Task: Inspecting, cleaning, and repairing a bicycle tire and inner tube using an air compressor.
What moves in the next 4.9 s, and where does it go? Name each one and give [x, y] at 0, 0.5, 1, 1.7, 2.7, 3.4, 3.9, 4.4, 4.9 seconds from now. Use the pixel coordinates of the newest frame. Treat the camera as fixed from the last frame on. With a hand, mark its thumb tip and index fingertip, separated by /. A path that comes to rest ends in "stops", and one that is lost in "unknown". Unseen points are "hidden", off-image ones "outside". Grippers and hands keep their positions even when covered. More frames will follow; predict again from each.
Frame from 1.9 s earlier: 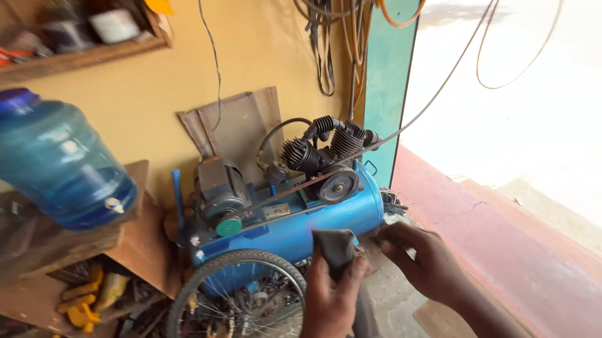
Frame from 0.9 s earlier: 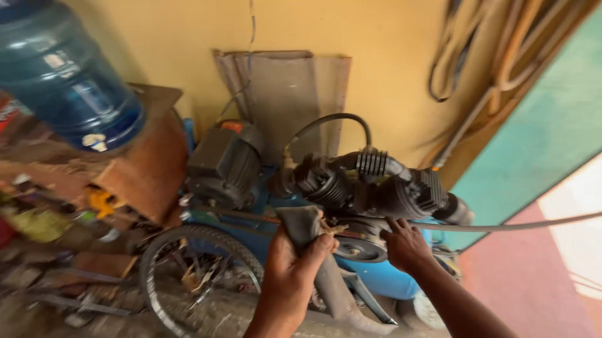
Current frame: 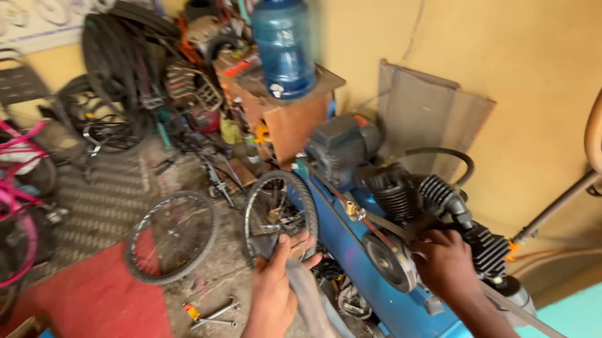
grey rubber inner tube: [299, 280] [272, 303] [275, 320] [326, 310] [347, 299] [344, 320] outside outside outside
air hose with brass chuck: [480, 286] [354, 311] outside outside outside outside outside outside outside
left hand: [285, 239]/[289, 237] [299, 293]/[295, 279] [326, 307]/[319, 295] [375, 290]/[368, 288] [394, 285]/[372, 278] [399, 305]/[376, 298] [383, 327]/[360, 319] outside/[319, 337] outside
right hand: [414, 257]/[412, 247] [326, 311]/[336, 271] [374, 310]/[350, 267] [422, 292]/[392, 252] [437, 287]/[404, 251] [436, 300]/[400, 262] [416, 316]/[381, 277] [378, 330]/[346, 293] outside/[306, 312]

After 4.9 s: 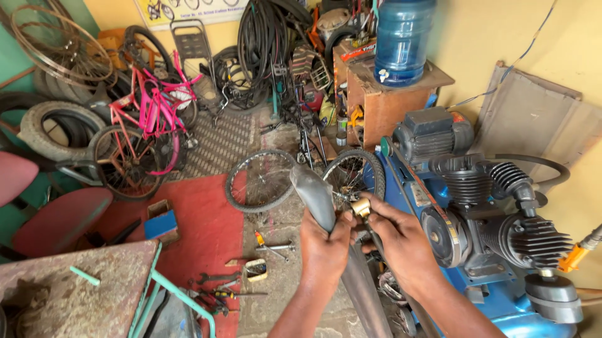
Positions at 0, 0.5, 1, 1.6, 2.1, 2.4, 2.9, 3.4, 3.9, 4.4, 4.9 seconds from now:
grey rubber inner tube: [319, 202] [325, 213] [394, 241] [460, 223] [483, 230] [468, 238] [408, 211] [373, 197] [381, 192] [392, 194] [391, 188]
air hose with brass chuck: [404, 291] [405, 288] [452, 281] [571, 316] [586, 312] [568, 323] [486, 283] [444, 272] [454, 277] [459, 281] [468, 291]
left hand: [349, 216]/[340, 212] [358, 218]/[338, 203] [399, 209]/[378, 206] [499, 243]/[473, 220] [527, 253]/[497, 231] [507, 257]/[482, 237] [431, 233]/[404, 217] [389, 217]/[382, 208] [401, 212]/[393, 203] [409, 213]/[402, 200] [409, 206]/[400, 193]
right hand: [372, 216]/[362, 197] [369, 223]/[368, 201] [449, 283]/[435, 271] outside outside outside [455, 246]/[445, 238] [416, 196]/[400, 211] [424, 192]/[406, 209] [428, 190]/[411, 209] [412, 193]/[407, 213]

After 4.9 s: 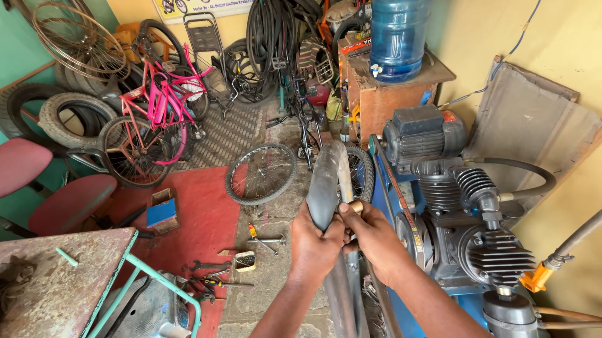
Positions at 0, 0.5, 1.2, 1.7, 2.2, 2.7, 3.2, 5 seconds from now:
grey rubber inner tube: [324, 199] [324, 194] [328, 193] [360, 208] [396, 222] [400, 226] [398, 224] [242, 203]
left hand: [337, 216]/[333, 204] [337, 216]/[334, 206] [341, 217]/[338, 208] [368, 238]/[357, 223] [418, 257]/[403, 249] [421, 262]/[405, 246] [416, 261]/[404, 250] [267, 231]/[255, 220]
right hand: [346, 204]/[342, 222] [345, 205]/[344, 223] [347, 207]/[347, 224] [403, 276]/[402, 279] outside outside outside unknown

